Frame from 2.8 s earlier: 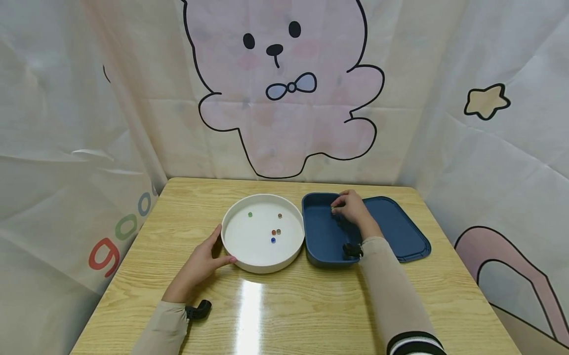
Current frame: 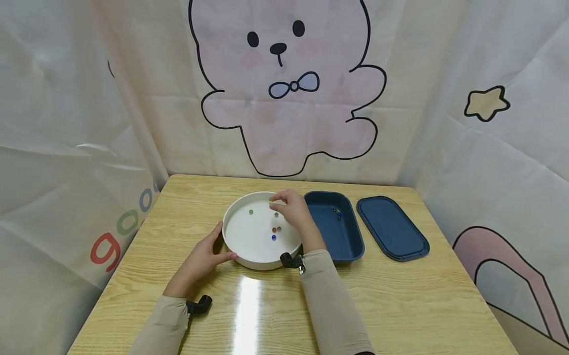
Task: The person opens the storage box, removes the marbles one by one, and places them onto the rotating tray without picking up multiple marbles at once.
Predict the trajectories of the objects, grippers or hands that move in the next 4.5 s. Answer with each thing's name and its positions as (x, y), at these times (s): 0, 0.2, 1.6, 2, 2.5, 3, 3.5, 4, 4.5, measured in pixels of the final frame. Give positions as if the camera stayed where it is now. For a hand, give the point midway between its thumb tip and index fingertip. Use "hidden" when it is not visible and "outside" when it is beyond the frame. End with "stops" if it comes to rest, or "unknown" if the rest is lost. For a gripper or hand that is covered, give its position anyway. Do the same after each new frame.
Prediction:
yellow glass marble: (270, 203) (268, 206) (262, 225) stops
right hand: (273, 204) (270, 207) (288, 202) (310, 195) (328, 190) (336, 191) (338, 199) (340, 203) (341, 207)

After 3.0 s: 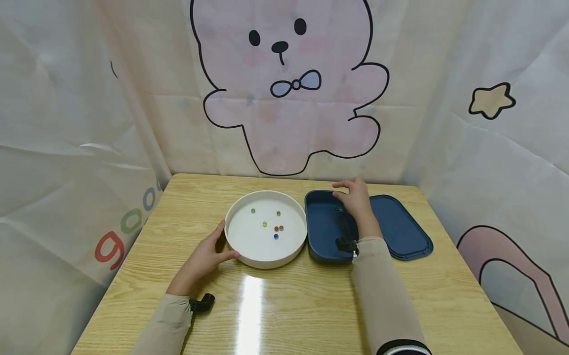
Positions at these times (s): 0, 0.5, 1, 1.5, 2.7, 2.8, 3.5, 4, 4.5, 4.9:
gray-green glass marble: hidden hidden (338, 207) (339, 205) (337, 206) (337, 203) (335, 196) (323, 190) (308, 194) (293, 200)
right hand: (338, 190) (340, 198) (342, 202) (343, 206) (342, 207) (342, 204) (338, 196) (327, 191) (311, 194) (297, 201)

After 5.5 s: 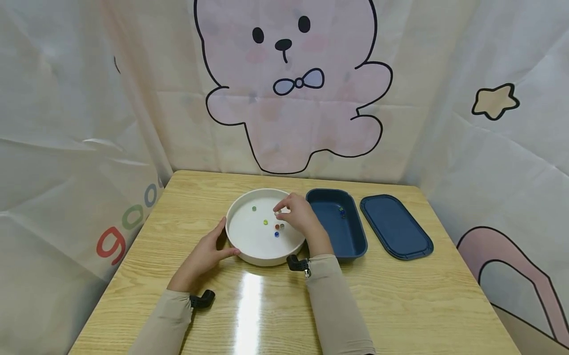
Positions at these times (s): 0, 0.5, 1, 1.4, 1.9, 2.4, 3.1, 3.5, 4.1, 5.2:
gray-green glass marble: (276, 213) (271, 229) stops
right hand: (278, 214) (274, 223) (279, 213) (292, 205) (309, 195) (337, 191) (345, 205) (347, 207) (345, 211) (345, 213)

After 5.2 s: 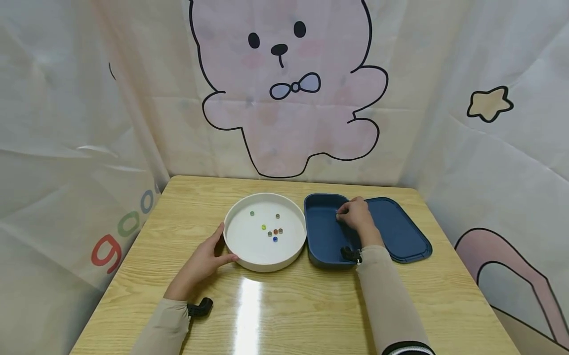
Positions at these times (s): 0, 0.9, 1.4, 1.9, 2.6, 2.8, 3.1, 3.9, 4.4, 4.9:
pale yellow glass marble: (338, 215) (335, 200) (325, 198) (314, 197) (295, 195) (288, 193) (279, 195) (269, 209) (269, 222) (269, 222)
right hand: (343, 216) (340, 201) (330, 200) (318, 197) (298, 196) (292, 194) (282, 196) (273, 207) (281, 198) (301, 191)

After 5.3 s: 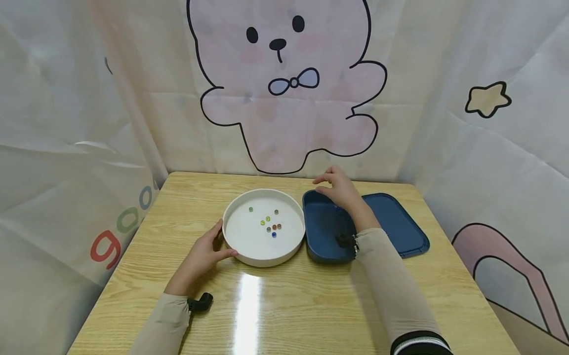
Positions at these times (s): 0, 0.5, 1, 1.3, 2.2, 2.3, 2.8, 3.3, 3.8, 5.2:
blue glass marble: hidden hidden hidden hidden hidden (337, 207) (336, 210) (331, 190) (313, 187) (272, 209)
right hand: (318, 187) (335, 190) (341, 195) (340, 201) (341, 207) (342, 208) (342, 212) (336, 194) (318, 187) (274, 207)

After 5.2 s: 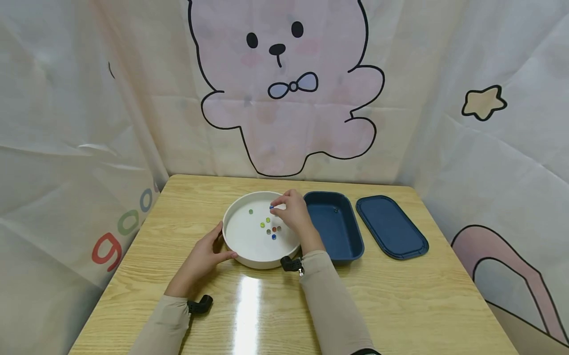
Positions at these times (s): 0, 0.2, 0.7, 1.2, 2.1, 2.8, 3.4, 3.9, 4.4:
blue glass marble: (271, 207) (267, 208) (265, 238) stops
right hand: (274, 208) (271, 209) (275, 207) (295, 197) (332, 188) (339, 197) (340, 207) stops

